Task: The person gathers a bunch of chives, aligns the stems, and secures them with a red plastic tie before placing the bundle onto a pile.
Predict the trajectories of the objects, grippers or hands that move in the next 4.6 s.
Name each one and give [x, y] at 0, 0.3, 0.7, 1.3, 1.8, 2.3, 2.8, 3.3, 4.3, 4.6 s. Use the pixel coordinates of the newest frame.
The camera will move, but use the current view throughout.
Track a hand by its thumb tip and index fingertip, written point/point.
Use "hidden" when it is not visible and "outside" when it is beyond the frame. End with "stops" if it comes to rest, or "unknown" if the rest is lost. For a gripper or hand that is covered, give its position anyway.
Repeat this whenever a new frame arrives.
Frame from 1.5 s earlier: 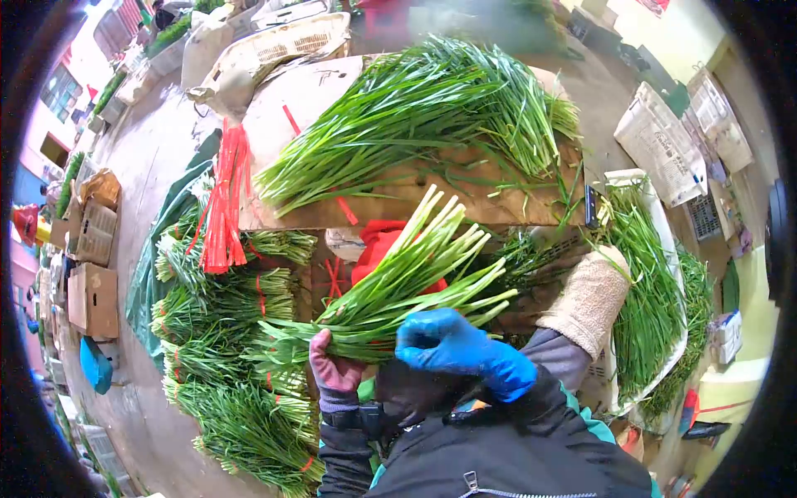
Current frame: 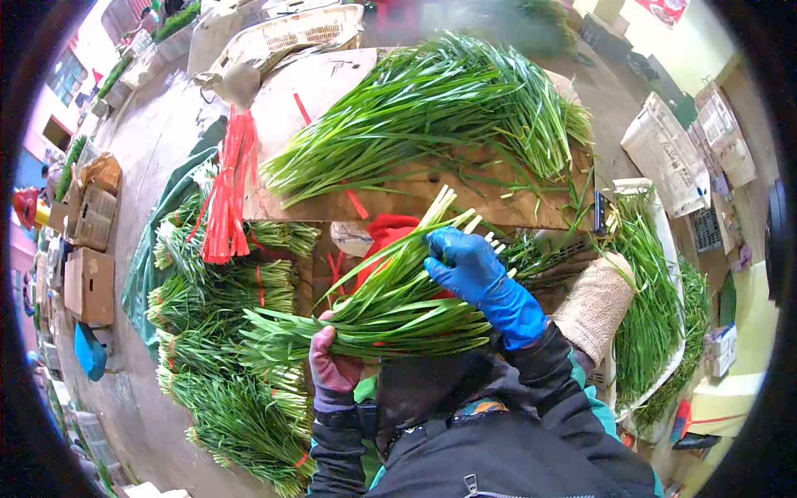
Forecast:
bunch of green chives: [371, 314] [365, 316] [362, 314] [330, 351] [324, 410] [333, 332] [365, 281] [544, 182] [491, 208] [490, 214]
left hand: [328, 332]/[332, 308] [330, 334]/[330, 312] [325, 328]/[326, 327] [319, 356]/[318, 327] [342, 443]/[360, 413] [352, 349]/[362, 314] [376, 285]/[396, 260] [480, 153]/[455, 111] [508, 292]/[511, 286] [509, 303]/[504, 287]
right hand: [429, 259]/[434, 250] [395, 290]/[404, 284] [443, 340]/[451, 338] [484, 292]/[494, 240] [421, 301]/[416, 228] [463, 310]/[464, 297] [453, 330]/[454, 248] [512, 231]/[511, 207] [527, 260]/[526, 230] [505, 276]/[513, 239]

